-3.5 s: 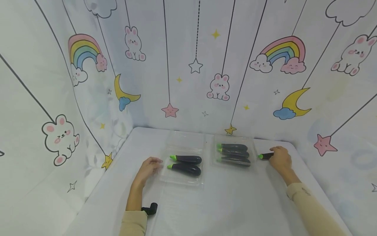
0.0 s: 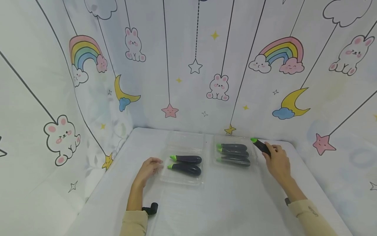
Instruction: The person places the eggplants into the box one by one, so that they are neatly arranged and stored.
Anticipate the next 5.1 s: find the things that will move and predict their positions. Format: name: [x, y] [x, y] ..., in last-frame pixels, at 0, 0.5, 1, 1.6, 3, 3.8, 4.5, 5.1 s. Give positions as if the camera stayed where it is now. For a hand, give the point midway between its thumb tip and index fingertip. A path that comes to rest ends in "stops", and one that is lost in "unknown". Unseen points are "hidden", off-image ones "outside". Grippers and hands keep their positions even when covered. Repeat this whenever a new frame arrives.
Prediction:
dark purple eggplant with green stem: [262, 147] [257, 147] [253, 148] [243, 146] [216, 151] [200, 156] [188, 160] [182, 165]
right hand: [267, 148] [262, 149] [257, 150] [246, 147] [218, 152] [204, 158] [193, 162] [186, 168]

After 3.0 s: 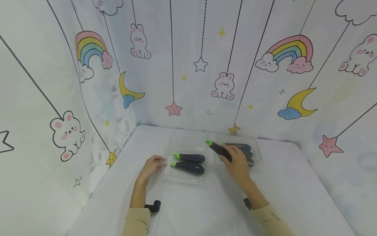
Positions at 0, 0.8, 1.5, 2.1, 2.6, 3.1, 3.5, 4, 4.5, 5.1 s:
dark purple eggplant with green stem: [220, 150] [204, 155] [192, 159] [185, 164] [184, 169] [184, 174] stops
left hand: [164, 161] [164, 161] [164, 161] [165, 161] [165, 162] [165, 162] [165, 162] [164, 157] [163, 150] [165, 145]
right hand: [222, 152] [208, 157] [196, 161] [190, 167] [188, 171] [188, 174] [189, 173] [194, 164] [207, 149] [210, 145]

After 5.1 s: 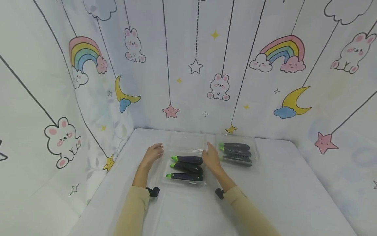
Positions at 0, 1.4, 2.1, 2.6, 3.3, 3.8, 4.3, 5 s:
right hand: [208, 146] [208, 150] [208, 150] [207, 151] [208, 155] [210, 156] [211, 160] [210, 170]

